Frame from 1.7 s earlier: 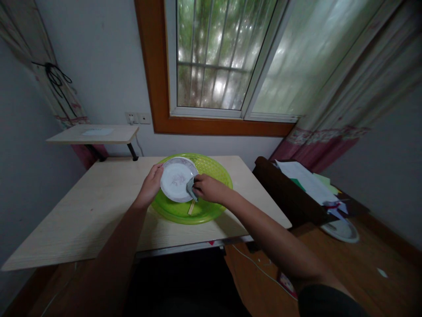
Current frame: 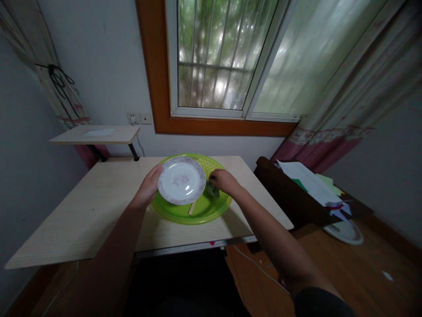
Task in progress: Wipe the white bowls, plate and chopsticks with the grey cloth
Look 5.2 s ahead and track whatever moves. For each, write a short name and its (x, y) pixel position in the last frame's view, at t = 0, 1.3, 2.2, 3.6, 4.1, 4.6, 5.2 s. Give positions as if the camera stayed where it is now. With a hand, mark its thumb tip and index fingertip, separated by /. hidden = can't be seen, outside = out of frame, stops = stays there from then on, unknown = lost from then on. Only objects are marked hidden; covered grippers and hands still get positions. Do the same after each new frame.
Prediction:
white plate with patterned rim: (182, 180) (189, 175) (190, 177) (182, 176) (182, 177) (182, 179) (182, 183)
grey cloth: (212, 188) (210, 194) (210, 194) (205, 193) (207, 186) (174, 182) (174, 168)
left hand: (162, 166)/(169, 163) (173, 175)/(175, 171) (173, 175)/(175, 170) (164, 167)/(168, 165) (162, 167)/(167, 164) (164, 169)/(168, 164) (168, 170)/(172, 168)
right hand: (212, 179)/(210, 180) (208, 168)/(208, 167) (209, 171)/(208, 175) (212, 201)/(204, 193) (211, 189)/(207, 185) (184, 186)/(181, 183) (179, 175)/(175, 173)

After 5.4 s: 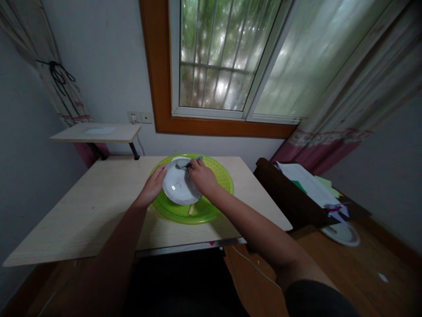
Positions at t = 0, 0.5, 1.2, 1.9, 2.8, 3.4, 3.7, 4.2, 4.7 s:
grey cloth: (185, 164) (172, 188) (172, 175) (193, 176) (172, 165) (177, 190) (168, 178) (192, 172) (199, 205)
right hand: (191, 172)/(189, 173) (180, 197)/(173, 197) (170, 192)/(162, 184) (195, 179)/(192, 178) (175, 176)/(171, 169) (186, 198)/(185, 203) (173, 185)/(165, 183) (197, 180)/(193, 180) (201, 202)/(196, 204)

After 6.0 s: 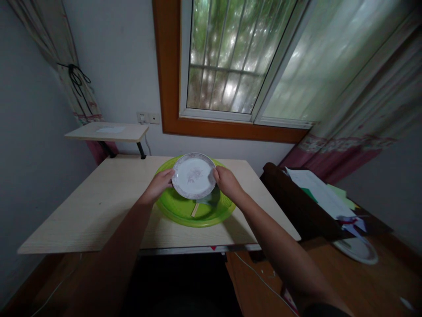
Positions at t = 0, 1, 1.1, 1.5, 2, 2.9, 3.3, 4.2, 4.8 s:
white plate with patterned rim: (194, 176) (193, 176) (193, 176) (194, 179) (192, 175) (196, 175) (196, 174) (184, 172) (183, 178)
right hand: (213, 170)/(213, 176) (212, 177)/(211, 178) stops

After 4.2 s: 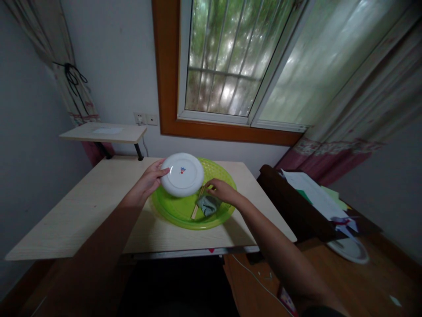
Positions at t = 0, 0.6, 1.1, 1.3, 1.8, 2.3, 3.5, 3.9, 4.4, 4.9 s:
white plate with patterned rim: (183, 174) (181, 181) (180, 183) (180, 185) (180, 184) (181, 188) (181, 190) (181, 191) (182, 191) (185, 188)
grey cloth: (208, 204) (205, 203) (182, 179) (173, 187) (183, 190) (196, 175) (187, 177) (178, 187) (195, 179) (197, 179)
left hand: (172, 171)/(171, 160) (172, 175)/(174, 163) (174, 178)/(177, 165) (173, 179)/(178, 166) (174, 178)/(177, 166) (176, 182)/(182, 171) (178, 182)/(185, 172) (176, 182)/(184, 173) (178, 181)/(185, 174) (181, 182)/(185, 177)
right hand: (207, 192)/(203, 186) (210, 202)/(203, 199) (189, 185)/(182, 180) (178, 187)/(173, 184) (191, 194)/(183, 191) (200, 178)/(197, 172) (192, 185)/(184, 176) (188, 196)/(176, 189) (191, 187)/(193, 174) (189, 189)/(195, 178)

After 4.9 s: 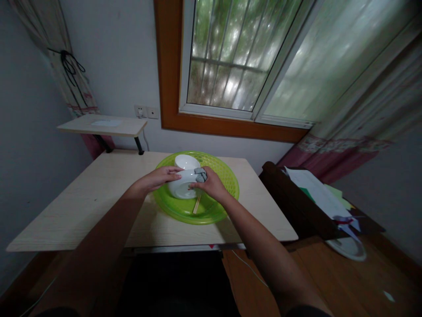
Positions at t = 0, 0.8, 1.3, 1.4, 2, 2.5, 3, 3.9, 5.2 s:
white plate with patterned rim: (186, 184) (192, 169) (187, 172) (187, 172) (187, 174) (188, 175) (187, 172) (185, 174) (189, 183)
grey cloth: (200, 175) (203, 173) (204, 172) (201, 168) (191, 170) (189, 172) (185, 181) (204, 186) (209, 192)
left hand: (182, 178)/(186, 173) (180, 177)/(184, 165) (176, 172)/(179, 163) (176, 172)/(179, 163) (176, 173)/(179, 165) (177, 174)/(180, 167) (177, 172)/(179, 165) (175, 168)/(177, 164) (179, 180)/(180, 176)

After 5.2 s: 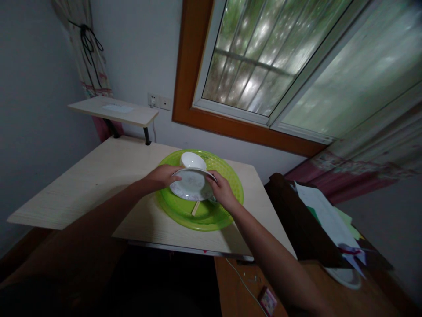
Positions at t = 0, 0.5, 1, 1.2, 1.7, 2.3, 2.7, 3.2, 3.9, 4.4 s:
white plate with patterned rim: (193, 184) (180, 189) (179, 192) (179, 190) (181, 188) (185, 192) (197, 200) stops
grey cloth: (212, 197) (212, 200) (213, 203) (213, 204) (216, 200) (225, 183) (220, 185) (220, 198) (219, 193) (212, 190)
wooden chopsticks: (196, 208) (196, 208) (198, 195) (199, 191) (209, 187) (217, 162) (201, 169) (196, 185) (199, 187) (179, 195)
left hand: (183, 180)/(185, 176) (177, 175)/(178, 175) (178, 176)/(179, 177) (177, 177)/(180, 176) (178, 176)/(181, 175) (179, 181)/(184, 175) (187, 177)/(188, 168) (186, 179)/(187, 174) (181, 171)/(179, 169) (178, 167)/(175, 165)
right hand: (207, 178)/(203, 177) (203, 190)/(203, 192) unknown

